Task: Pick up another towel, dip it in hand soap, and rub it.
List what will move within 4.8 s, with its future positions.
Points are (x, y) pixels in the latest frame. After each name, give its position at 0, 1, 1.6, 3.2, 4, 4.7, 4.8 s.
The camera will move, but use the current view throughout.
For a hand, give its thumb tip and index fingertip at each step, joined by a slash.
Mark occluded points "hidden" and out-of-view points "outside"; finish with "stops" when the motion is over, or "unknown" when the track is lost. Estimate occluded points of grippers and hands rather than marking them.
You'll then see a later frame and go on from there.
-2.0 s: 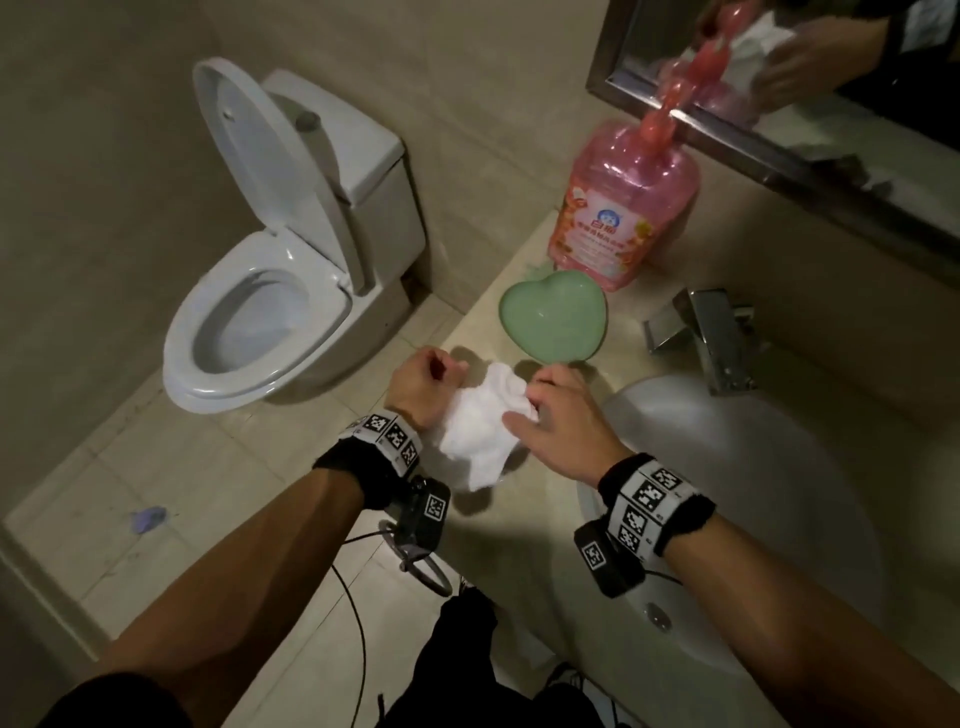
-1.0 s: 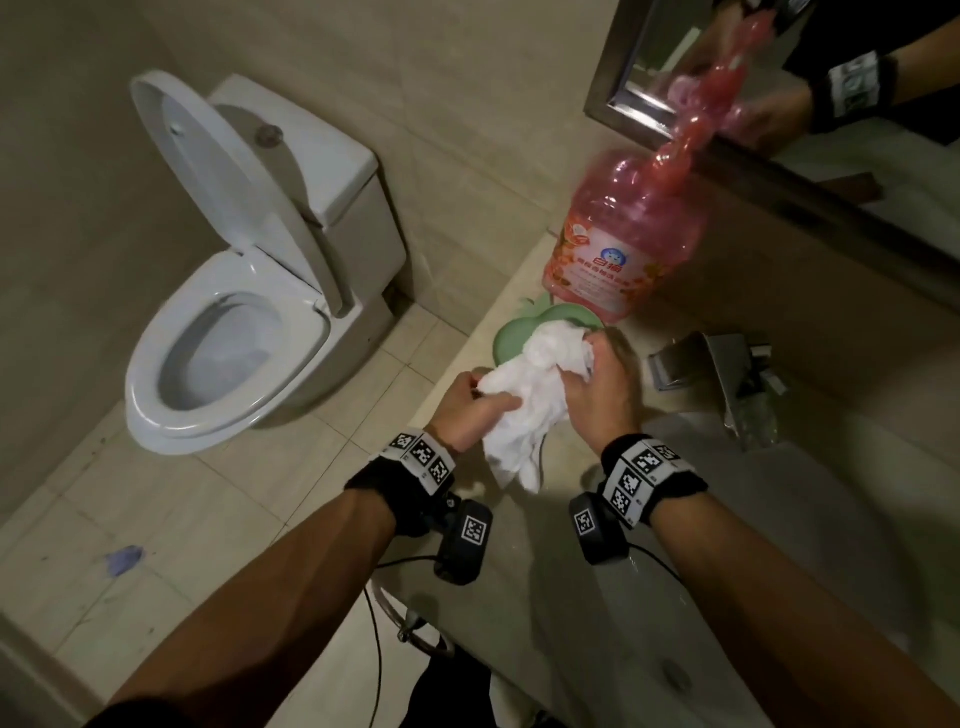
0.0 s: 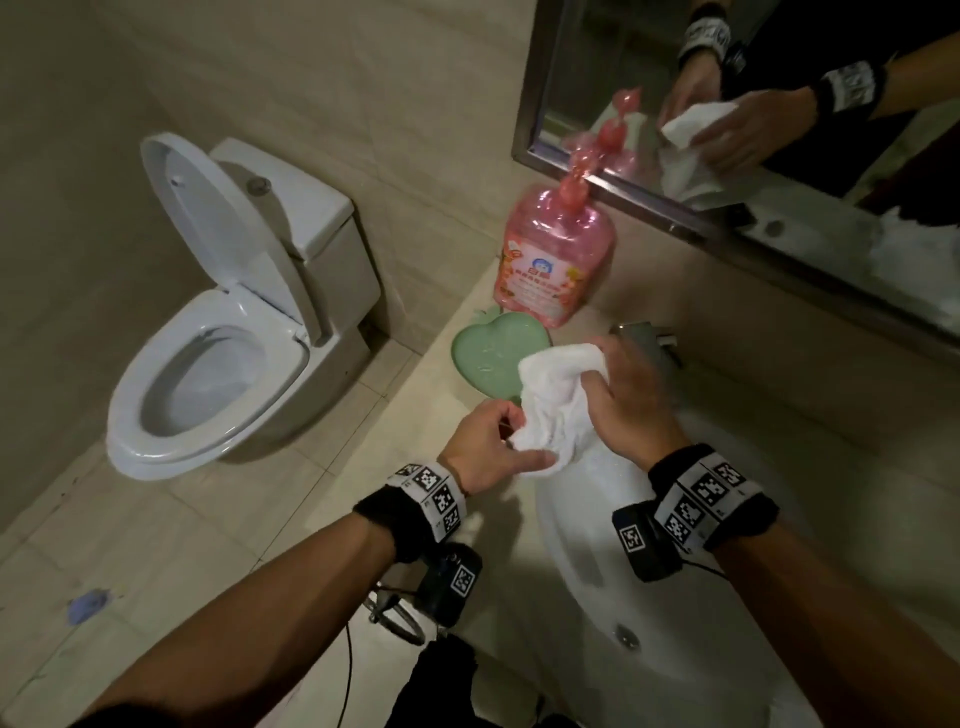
small white towel: (555, 402) (868, 593) (875, 639) (885, 657) (905, 693) (840, 612) (857, 622)
left hand: (553, 457)/(519, 431) (842, 574)/(826, 484) (912, 558)/(844, 472) (781, 598)/(748, 563) outside outside/(818, 511) outside/(845, 503)
right hand: (590, 372)/(584, 351) outside outside (956, 559)/outside outside outside/(898, 506) outside/(891, 523)

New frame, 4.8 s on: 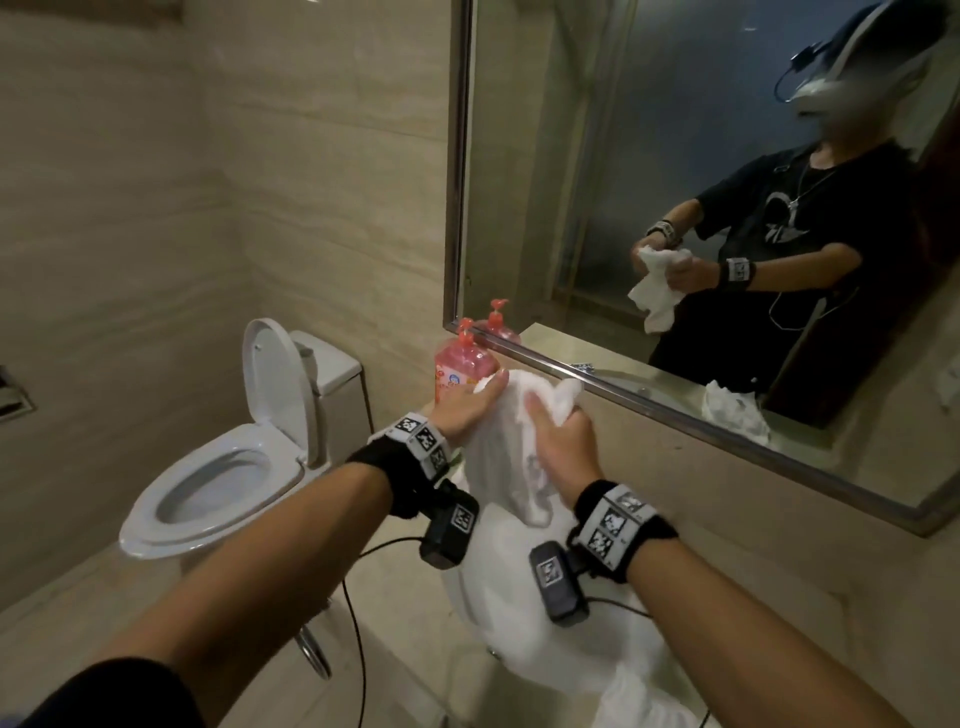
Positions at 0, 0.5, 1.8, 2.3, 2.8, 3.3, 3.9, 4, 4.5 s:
small white towel: (510, 447) (505, 467) (519, 444) (516, 437) (514, 421) (520, 451) (500, 476) (500, 471) (510, 465)
left hand: (513, 367)/(506, 400) (523, 393)/(524, 414) (536, 433)/(528, 431) (480, 416)/(471, 419) (522, 372)/(534, 412) (480, 470)/(476, 417) (481, 409)/(469, 415) (481, 395)/(469, 410) (520, 373)/(529, 397)
right hand: (527, 392)/(529, 412) (530, 380)/(519, 410) (533, 388)/(535, 424) (547, 444)/(549, 438) (529, 370)/(519, 401) (502, 452)/(545, 448) (537, 408)/(541, 420) (545, 396)/(546, 409) (531, 358)/(513, 394)

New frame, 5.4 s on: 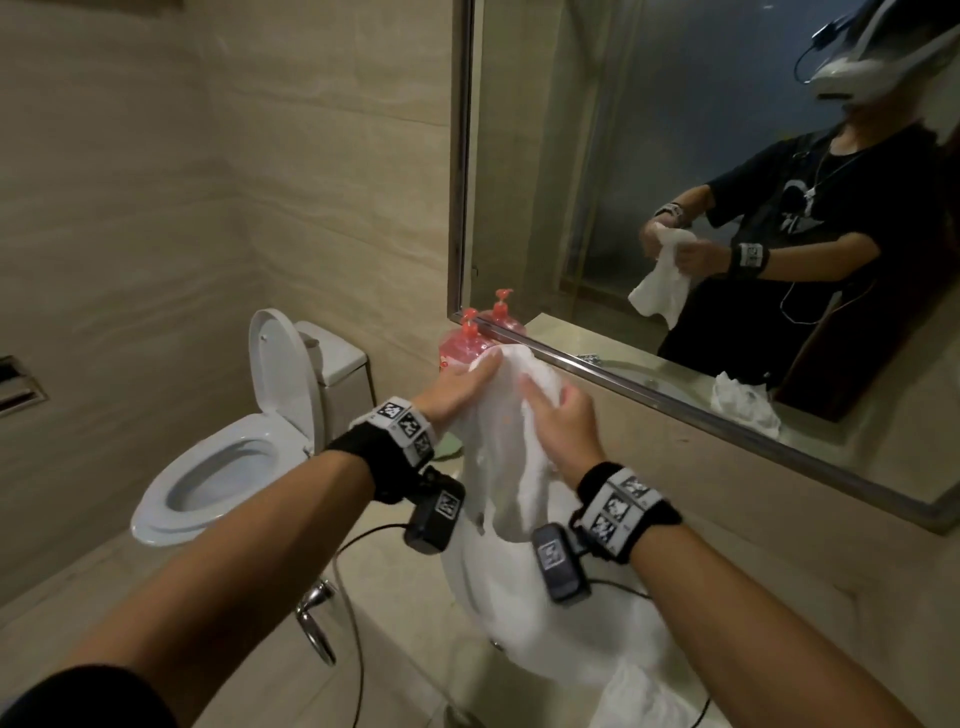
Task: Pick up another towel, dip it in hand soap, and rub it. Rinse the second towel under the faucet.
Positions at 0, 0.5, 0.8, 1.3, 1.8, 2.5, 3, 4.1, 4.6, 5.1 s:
small white towel: (507, 438) (507, 459) (487, 471) (502, 443) (510, 454) (509, 441) (522, 410) (533, 465) (544, 476) (505, 477)
left hand: (499, 351)/(507, 391) (534, 387)/(535, 411) (460, 450)/(456, 433) (504, 350)/(518, 394) (521, 441)/(503, 433) (488, 402)/(483, 422) (519, 394)/(527, 413) (520, 466)/(516, 486) (522, 465)/(528, 473) (491, 454)/(488, 460)
right hand: (520, 379)/(522, 399) (534, 357)/(521, 391) (509, 449)/(525, 427) (500, 366)/(497, 393) (527, 371)/(527, 404) (540, 425)/(543, 431) (514, 390)/(512, 422) (547, 437)/(537, 429) (552, 448)/(549, 451) (508, 466)/(509, 476)

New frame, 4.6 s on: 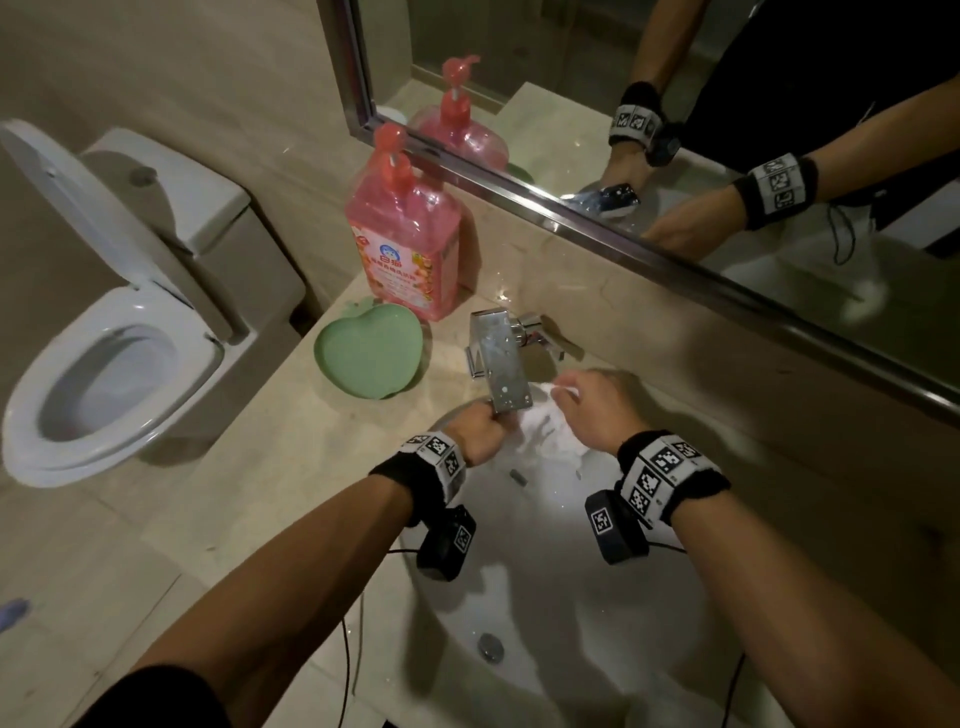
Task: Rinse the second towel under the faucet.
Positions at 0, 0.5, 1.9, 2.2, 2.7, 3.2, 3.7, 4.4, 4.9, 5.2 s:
small white towel: (546, 428) (487, 433) (522, 442) (539, 442) (497, 443) (532, 449) (500, 448) (537, 437) (511, 446) (528, 446)
left hand: (511, 414)/(521, 416) (462, 405)/(457, 409) (501, 413)/(506, 418) (538, 418)/(543, 407) (487, 424)/(480, 427) (521, 417)/(523, 420) (485, 417)/(483, 421) (505, 428)/(514, 415) (487, 425)/(486, 418) (529, 414)/(532, 406)
right hand: (559, 386)/(552, 382) (489, 410)/(492, 424) (528, 421)/(532, 432) (547, 409)/(546, 427) (490, 418)/(487, 408) (527, 406)/(524, 429) (488, 424)/(488, 430) (544, 403)/(540, 420) (506, 420)/(500, 417) (521, 422)/(521, 433)

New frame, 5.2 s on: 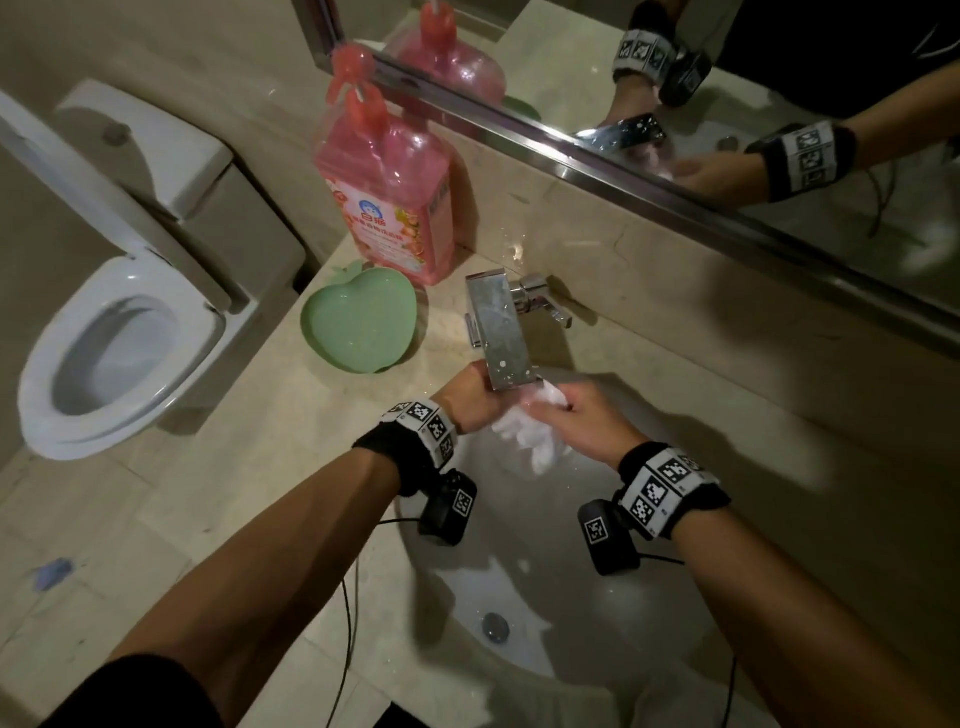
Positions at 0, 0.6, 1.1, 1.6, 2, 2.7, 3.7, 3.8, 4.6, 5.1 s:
small white towel: (533, 425) (501, 425) (535, 422) (523, 420) (537, 404) (487, 425) (506, 440) (507, 443) (516, 440) (530, 446)
left hand: (534, 389)/(538, 380) (485, 391)/(484, 383) (536, 388)/(535, 396) (507, 384)/(518, 389) (488, 399)/(488, 390) (409, 373)/(414, 388) (497, 426)/(511, 429) (509, 426)/(519, 432) (455, 408)/(454, 397) (463, 412)/(459, 395)
right hand: (523, 399)/(526, 410) (485, 398)/(486, 390) (525, 405)/(530, 407) (509, 404)/(509, 399) (552, 346)/(543, 361) (536, 405)/(571, 397) (497, 430)/(497, 402) (493, 441)/(500, 401) (576, 393)/(556, 394) (585, 403)/(565, 403)

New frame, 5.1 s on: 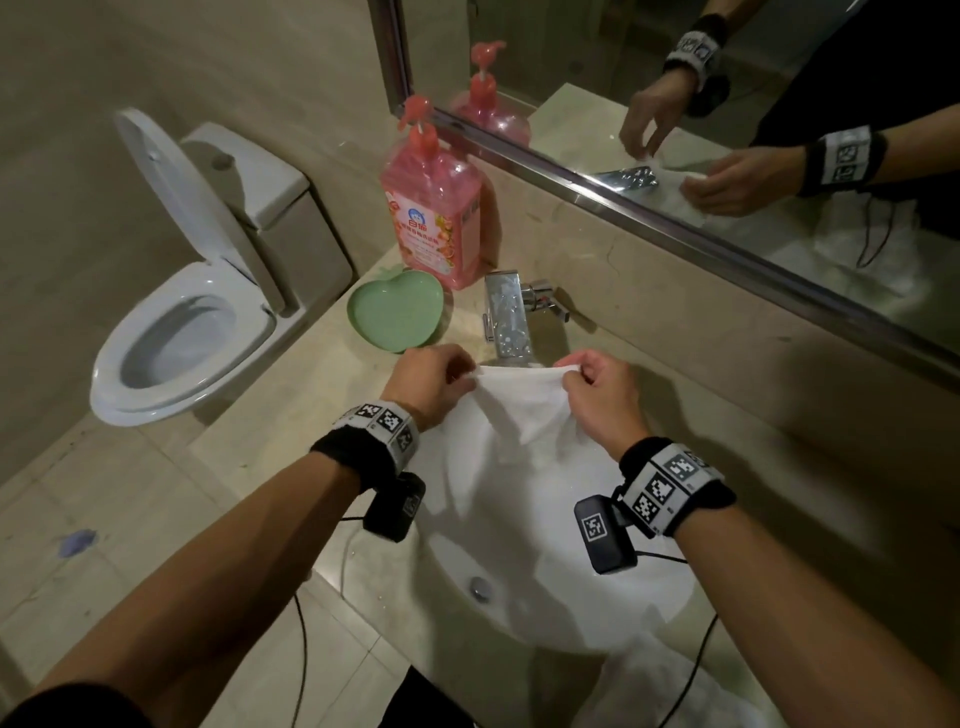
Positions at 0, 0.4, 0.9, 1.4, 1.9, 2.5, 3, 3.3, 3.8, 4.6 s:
small white towel: (523, 408) (547, 393) (517, 399) (478, 400) (538, 396) (519, 403) (510, 393) (545, 398) (516, 390) (488, 382)
left hand: (471, 375)/(469, 362) (505, 362)/(510, 364) (483, 349)/(482, 361) (452, 355)/(442, 366) (513, 381)/(521, 372) (496, 366)/(473, 359) (480, 377)/(472, 371) (518, 378)/(513, 368) (480, 358)/(476, 370) (459, 358)/(452, 370)
right hand: (572, 375)/(555, 373) (595, 364)/(583, 362) (567, 380)/(556, 374) (510, 361)/(507, 364) (548, 413)/(552, 380) (539, 379)/(542, 367) (535, 384)/(543, 371) (570, 370)/(577, 360) (544, 379)/(542, 366) (505, 369)/(511, 368)

